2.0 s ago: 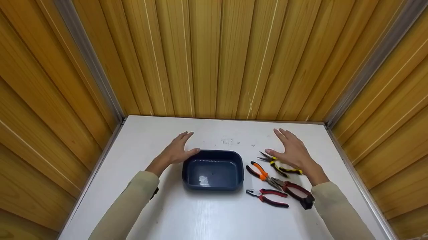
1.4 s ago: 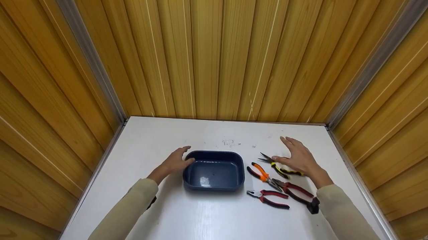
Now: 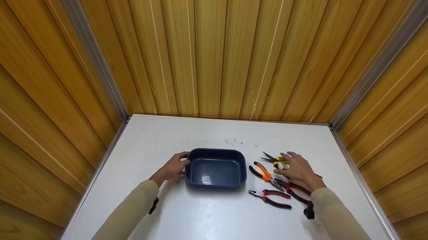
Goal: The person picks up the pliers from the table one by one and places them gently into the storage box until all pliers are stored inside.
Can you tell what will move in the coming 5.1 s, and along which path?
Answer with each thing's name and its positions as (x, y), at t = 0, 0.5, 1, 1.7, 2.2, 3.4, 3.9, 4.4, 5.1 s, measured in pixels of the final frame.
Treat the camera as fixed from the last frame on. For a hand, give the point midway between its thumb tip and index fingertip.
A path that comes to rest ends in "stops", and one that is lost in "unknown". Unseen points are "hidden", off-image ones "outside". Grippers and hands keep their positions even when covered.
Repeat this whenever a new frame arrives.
yellow and black needle-nose pliers: (278, 161) (278, 162) (276, 162) (276, 161) (276, 161) (275, 161) (275, 160) (272, 158) (265, 154)
right hand: (281, 164) (282, 166) (282, 165) (282, 166) (282, 166) (282, 165) (281, 164) (279, 162) (272, 159)

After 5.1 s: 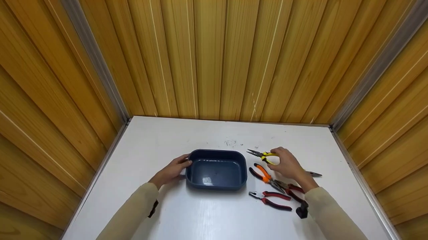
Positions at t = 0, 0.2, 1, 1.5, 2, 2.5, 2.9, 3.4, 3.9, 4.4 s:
yellow and black needle-nose pliers: (265, 156) (264, 155) (257, 153) (253, 154) (250, 154) (246, 155) (241, 155) (238, 155) (232, 155) (229, 155)
right hand: (272, 161) (271, 160) (264, 158) (260, 158) (257, 158) (253, 159) (249, 160) (245, 159) (239, 159) (237, 159)

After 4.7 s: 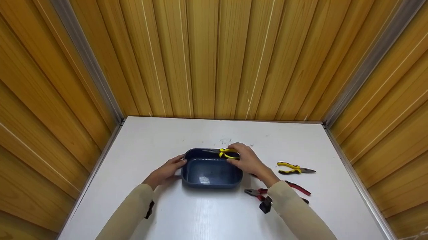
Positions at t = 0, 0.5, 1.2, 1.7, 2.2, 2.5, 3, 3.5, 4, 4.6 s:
yellow and black needle-nose pliers: (223, 153) (221, 154) (218, 158) (216, 162) (214, 165) (212, 165) (213, 169) stops
right hand: (231, 156) (229, 158) (225, 162) (223, 165) (221, 168) (220, 169) (220, 171) (220, 174) (220, 174) (218, 170)

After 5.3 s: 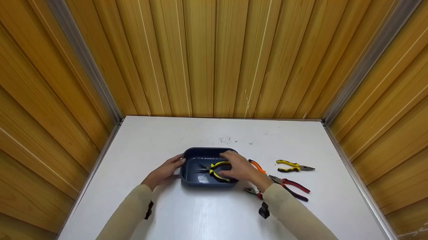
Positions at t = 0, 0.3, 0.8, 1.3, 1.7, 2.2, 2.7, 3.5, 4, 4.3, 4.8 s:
right hand: (223, 166) (226, 166) (231, 165) (237, 166) (245, 164) (255, 159) (270, 152) (284, 157) (290, 160) (290, 163) (292, 168)

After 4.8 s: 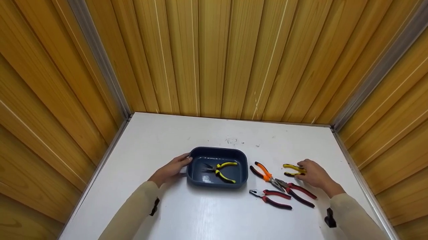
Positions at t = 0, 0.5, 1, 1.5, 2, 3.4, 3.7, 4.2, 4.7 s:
yellow and black long-nose pliers: (302, 171) (303, 170) (303, 170) (301, 170) (299, 168) (274, 158) (270, 157) (264, 156) (259, 157)
right hand: (299, 173) (303, 174) (302, 174) (303, 175) (300, 173) (272, 161) (268, 161) (262, 160) (256, 161)

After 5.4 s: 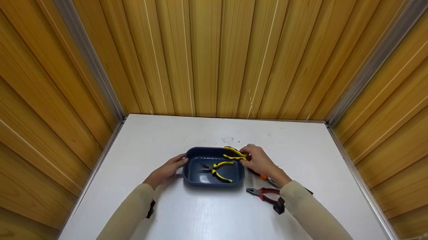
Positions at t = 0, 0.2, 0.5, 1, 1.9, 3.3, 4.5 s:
yellow and black long-nose pliers: (243, 157) (240, 157) (237, 158) (232, 157) (223, 157) (215, 172) (216, 175)
right hand: (242, 160) (240, 159) (237, 161) (232, 160) (223, 160) (216, 176) (216, 178)

